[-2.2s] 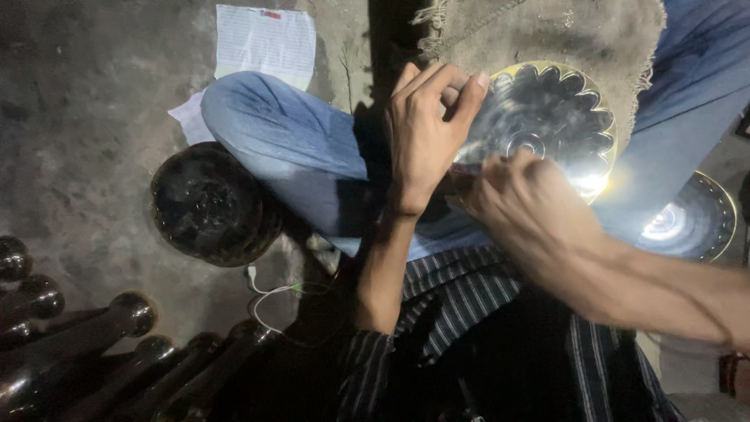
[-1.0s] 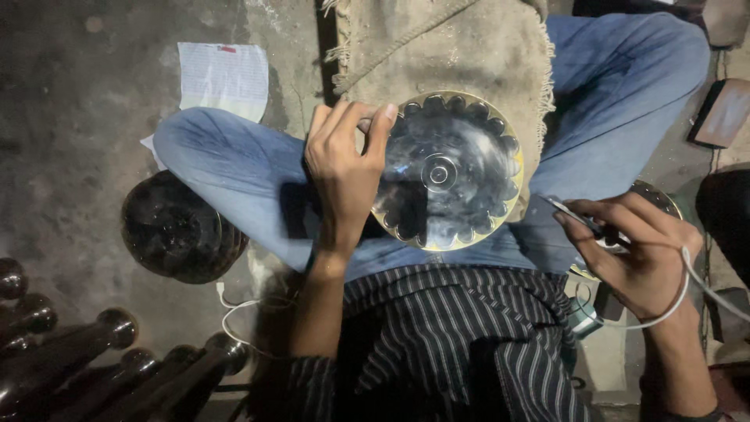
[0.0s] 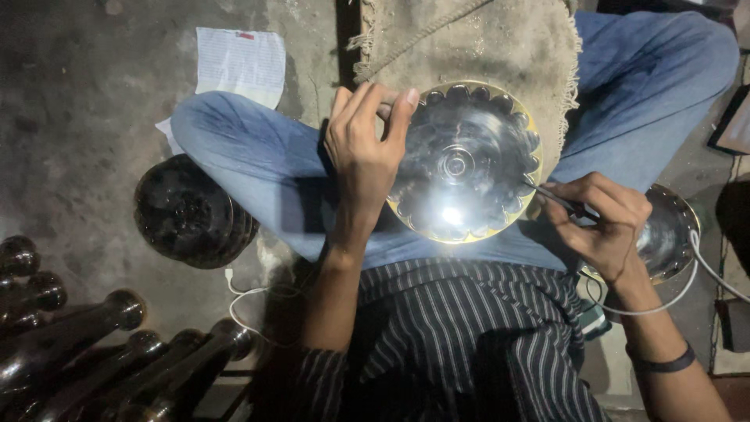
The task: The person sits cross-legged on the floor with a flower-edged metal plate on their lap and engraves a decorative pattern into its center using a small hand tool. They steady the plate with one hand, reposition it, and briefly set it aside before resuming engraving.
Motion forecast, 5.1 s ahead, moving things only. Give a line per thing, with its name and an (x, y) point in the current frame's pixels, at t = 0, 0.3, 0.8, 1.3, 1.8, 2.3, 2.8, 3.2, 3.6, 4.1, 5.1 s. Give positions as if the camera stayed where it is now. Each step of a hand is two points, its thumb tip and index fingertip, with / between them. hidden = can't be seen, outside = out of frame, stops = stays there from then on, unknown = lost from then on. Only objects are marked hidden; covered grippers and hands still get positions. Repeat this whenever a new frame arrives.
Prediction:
black metal plate with gold scalloped edge: (459, 163) (458, 160) (459, 159) (452, 159) (451, 159) (451, 158) (448, 157) (444, 159) (448, 160) (455, 160) (459, 160)
metal divider compass: (565, 202) (565, 200) (620, 203) (508, 170) (509, 168) (492, 156) (475, 142) (486, 146) (493, 148) (583, 214) (550, 199)
left hand: (416, 93)/(399, 110) (414, 89)/(397, 107) (409, 104)/(397, 103) (473, 181)/(399, 107) (471, 178)/(388, 110) (465, 179)/(388, 106) (475, 178)/(392, 108) (466, 186)/(394, 109) (463, 182)/(396, 109) (456, 165)/(421, 113) (456, 161)/(426, 108)
right hand: (549, 198)/(554, 190) (541, 193)/(552, 186) (597, 205)/(608, 182) (508, 186)/(502, 162) (510, 186)/(507, 164) (508, 186)/(475, 141) (519, 152)/(493, 107) (501, 162)/(498, 120) (496, 166)/(476, 126) (582, 216)/(589, 201) (547, 206)/(547, 188)

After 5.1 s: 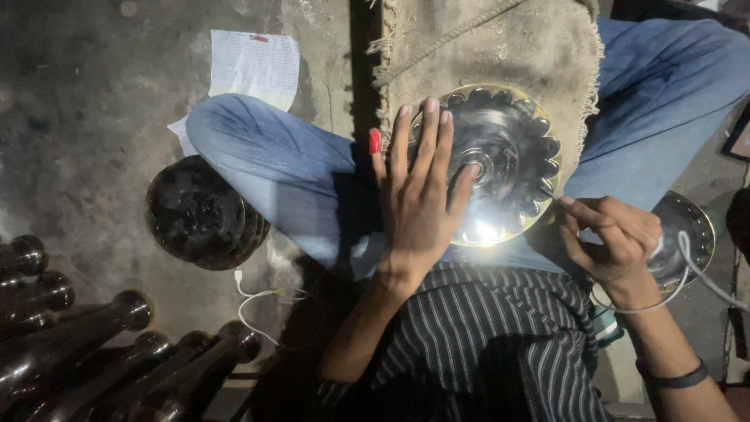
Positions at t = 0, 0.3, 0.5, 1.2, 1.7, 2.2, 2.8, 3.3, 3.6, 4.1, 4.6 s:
metal divider compass: (568, 206) (569, 207) (564, 203) (638, 213) (521, 181) (522, 182) (501, 174) (494, 144) (498, 144) hidden hidden
left hand: (476, 166)/(448, 113) (475, 168)/(448, 114) (474, 169)/(448, 116) (486, 178)/(446, 114) (486, 188)/(445, 115) (482, 184)/(443, 116) (485, 192)/(442, 114) (485, 186)/(443, 114) (475, 175)/(461, 125) (479, 192)/(453, 116) (480, 184)/(471, 125)
right hand: (564, 213)/(566, 195) (567, 209)/(564, 197) (569, 204)/(564, 196) (625, 217)/(637, 208) (521, 200)/(521, 177) (515, 202)/(517, 174) (511, 199)/(499, 160) (545, 181)/(548, 141) (548, 162)/(555, 143) (533, 148)/(546, 153) (538, 149)/(563, 154)

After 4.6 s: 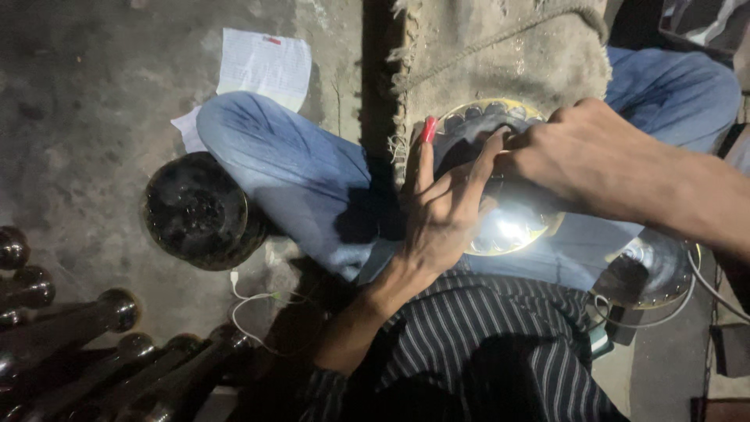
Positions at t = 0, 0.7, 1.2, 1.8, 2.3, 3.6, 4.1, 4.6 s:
black metal plate with gold scalloped edge: (490, 177) (486, 176) (477, 177) (473, 183) stops
metal divider compass: hidden (498, 160) (493, 168) (493, 168) (491, 173) (509, 179) (510, 169) (507, 169)
left hand: (493, 192)/(495, 133) (427, 158)/(411, 119) (426, 154)/(401, 119) (423, 153)/(402, 124) (425, 155)/(407, 125) (431, 156)/(414, 121) (435, 150)/(424, 125) (431, 158)/(427, 135)
right hand: (547, 162)/(571, 167) (549, 179)/(543, 164) (544, 181)/(488, 146) (528, 184)/(485, 135) (556, 156)/(531, 148) (544, 204)/(571, 179) (554, 195)/(576, 166) (540, 192)/(570, 161)

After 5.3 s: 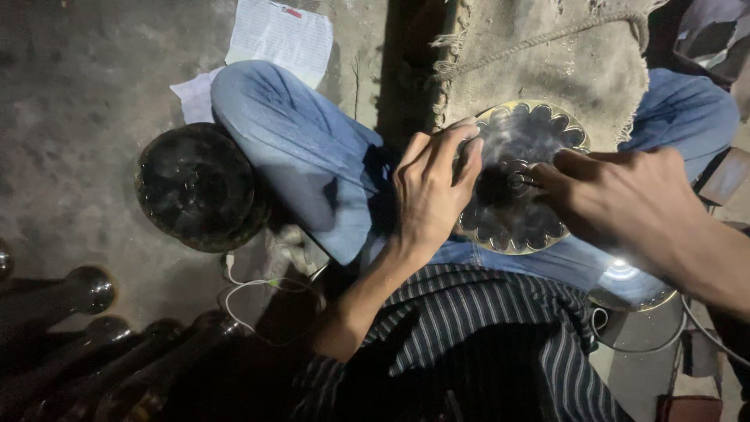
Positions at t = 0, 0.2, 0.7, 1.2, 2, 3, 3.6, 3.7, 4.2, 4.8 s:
metal divider compass: (534, 181) (533, 177) hidden hidden (532, 177) (535, 177) (535, 174) (537, 173) (543, 177) (559, 181)
left hand: (477, 146)/(470, 128) (484, 150)/(480, 115) (508, 177)/(545, 124) (509, 188)/(541, 143) (508, 167)/(519, 128) (468, 142)/(457, 118) (469, 142)/(458, 117) (468, 143)/(459, 120) (479, 138)/(466, 110) (458, 154)/(441, 120)
right hand: (606, 192)/(554, 163) (592, 179)/(576, 162) (603, 167)/(611, 176) (599, 170)/(581, 163) (606, 183)/(571, 165) (595, 168)/(616, 165) (571, 189)/(613, 161) (580, 155)/(610, 144) (571, 216)/(557, 163) (571, 207)/(622, 189)

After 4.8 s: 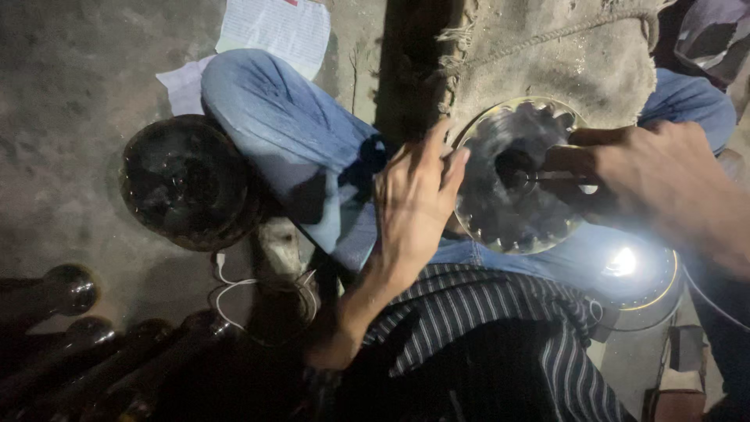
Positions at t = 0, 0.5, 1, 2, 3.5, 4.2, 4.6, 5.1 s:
black metal plate with gold scalloped edge: (523, 176) (526, 175) (529, 176) (524, 171) (542, 168) (513, 168) stops
metal divider compass: (562, 181) (559, 185) (558, 184) (553, 186) outside hidden hidden (645, 203)
second black metal plate with gold scalloped edge: (626, 260) (626, 260) (626, 260) (626, 260) (626, 260) (626, 260) (627, 269) (618, 278)
left hand: (465, 152)/(448, 117) (523, 117)/(527, 78) (466, 120)/(475, 84) (519, 243)/(458, 198) (520, 263)/(538, 232) (474, 201)/(466, 185) (470, 198)/(465, 189) (474, 197)/(466, 194)
right hand: (574, 208)/(626, 189) (555, 212)/(561, 164) (570, 210)/(565, 173) (546, 202)/(563, 191) (746, 187)/outside (616, 199)/(629, 189) (637, 222)/(654, 211) (629, 253)/(624, 238)

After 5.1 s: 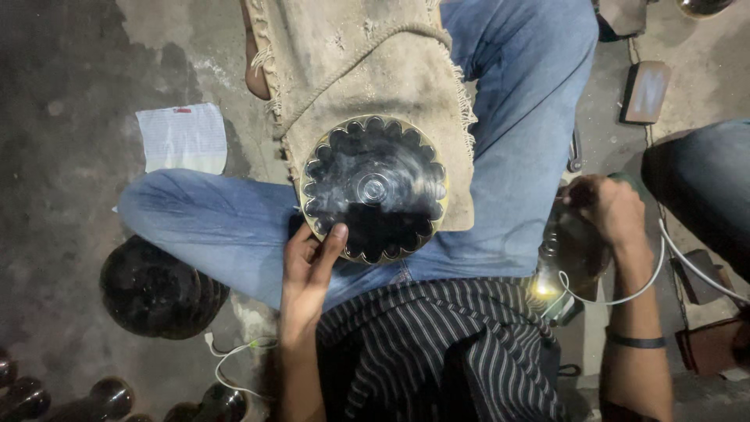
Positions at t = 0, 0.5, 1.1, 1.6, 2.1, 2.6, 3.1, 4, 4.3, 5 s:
second black metal plate with gold scalloped edge: (574, 234) (584, 139) (575, 141) stops
slim engraving chisel: hidden (569, 219) hidden hidden hidden (434, 166) (402, 177) (428, 157) (408, 164) (416, 163)
left hand: (343, 231)/(345, 227) (341, 226)/(342, 226) (343, 226)/(344, 212) (345, 227)/(348, 219) (346, 222)/(344, 212) (348, 226)/(323, 208) (351, 225)/(334, 207) (354, 226)/(328, 207) (351, 226)/(326, 209) (350, 223)/(342, 204)
right hand: (580, 205)/(570, 191) (639, 121)/(643, 107) (588, 200)/(593, 217) (587, 198)/(592, 214) (621, 141)/(588, 147) (392, 197)/(430, 172) (367, 210)/(383, 176) (406, 165)/(430, 144) (385, 171)/(401, 144) (384, 172)/(392, 168)

